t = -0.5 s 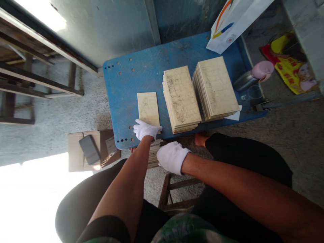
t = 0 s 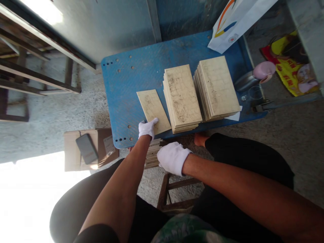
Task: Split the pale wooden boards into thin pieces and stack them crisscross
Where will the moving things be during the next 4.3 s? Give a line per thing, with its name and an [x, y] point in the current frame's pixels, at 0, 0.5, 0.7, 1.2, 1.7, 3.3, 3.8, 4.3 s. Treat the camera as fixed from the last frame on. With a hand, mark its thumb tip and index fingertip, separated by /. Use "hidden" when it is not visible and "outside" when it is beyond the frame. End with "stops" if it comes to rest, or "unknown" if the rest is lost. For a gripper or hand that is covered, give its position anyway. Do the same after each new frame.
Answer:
pale wooden board: [154, 111] [153, 111] [141, 116] [139, 219] outside [160, 231] [160, 197] [161, 177]
left hand: [157, 119]/[151, 118] [152, 112]/[154, 115] [141, 117]/[144, 121] [141, 209]/[149, 209] outside/[169, 233] [177, 218]/[174, 215] [171, 197]/[170, 199] [164, 181]/[160, 178]

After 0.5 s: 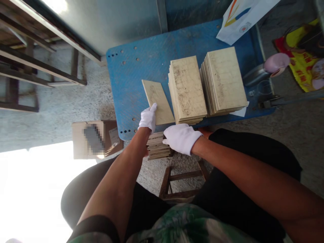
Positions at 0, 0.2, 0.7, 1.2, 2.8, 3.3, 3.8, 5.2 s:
pale wooden board: [158, 103] [147, 107] [146, 198] outside [163, 213] [164, 185] [164, 168] [158, 177]
left hand: [157, 104]/[159, 107] [146, 108]/[150, 113] [148, 191]/[154, 193] [171, 239]/[172, 215] [179, 204]/[176, 202] [173, 186]/[173, 188] [167, 172]/[163, 169] [187, 182]/[186, 178]
right hand: [163, 142]/[168, 138] [164, 140]/[170, 136] [171, 132]/[172, 134] [216, 173]/[204, 151] [173, 205]/[175, 191] [174, 183]/[175, 179] [176, 169]/[175, 168] [180, 165]/[179, 165]

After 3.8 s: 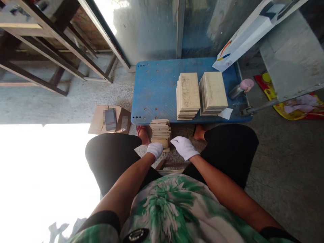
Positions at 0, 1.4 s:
left hand: [163, 151]/[160, 149] [179, 152]/[178, 152]

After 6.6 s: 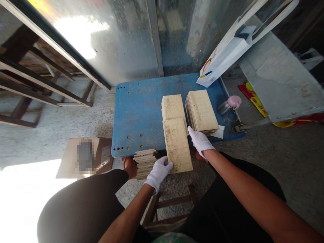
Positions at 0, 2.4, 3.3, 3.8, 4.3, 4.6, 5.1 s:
pale wooden board: [178, 145] hidden [173, 152] [176, 150] stops
pale wooden board: [174, 107] [174, 107] [174, 107] [174, 107] [174, 107] [174, 107] [175, 115]
left hand: [175, 163]/[174, 158] [176, 175]/[174, 169] [177, 169]/[174, 163] [175, 162]/[170, 156] [170, 157]/[168, 150] [161, 140]/[158, 133] [173, 139]/[166, 129]

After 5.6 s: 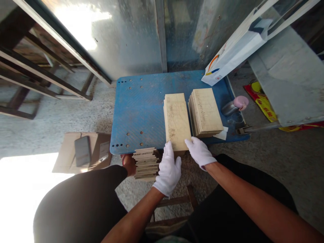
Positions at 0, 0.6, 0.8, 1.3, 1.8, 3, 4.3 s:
pale wooden board: [179, 126] [180, 129] [181, 139] [185, 146] [186, 155] [177, 152] hidden
pale wooden board: [175, 98] [175, 98] [175, 98] [175, 98] [175, 98] [175, 98] [175, 116]
left hand: [177, 157]/[169, 143] [179, 149]/[178, 149] [180, 159]/[179, 158] [180, 167]/[179, 165] [177, 171]/[178, 168] [181, 163]/[170, 152] [179, 147]/[170, 133]
right hand: [186, 138]/[188, 144] [186, 130]/[189, 134] [189, 126]/[192, 131] [193, 122]/[192, 126] [192, 146]/[194, 144] [183, 152]/[183, 151] [186, 133]/[190, 138]

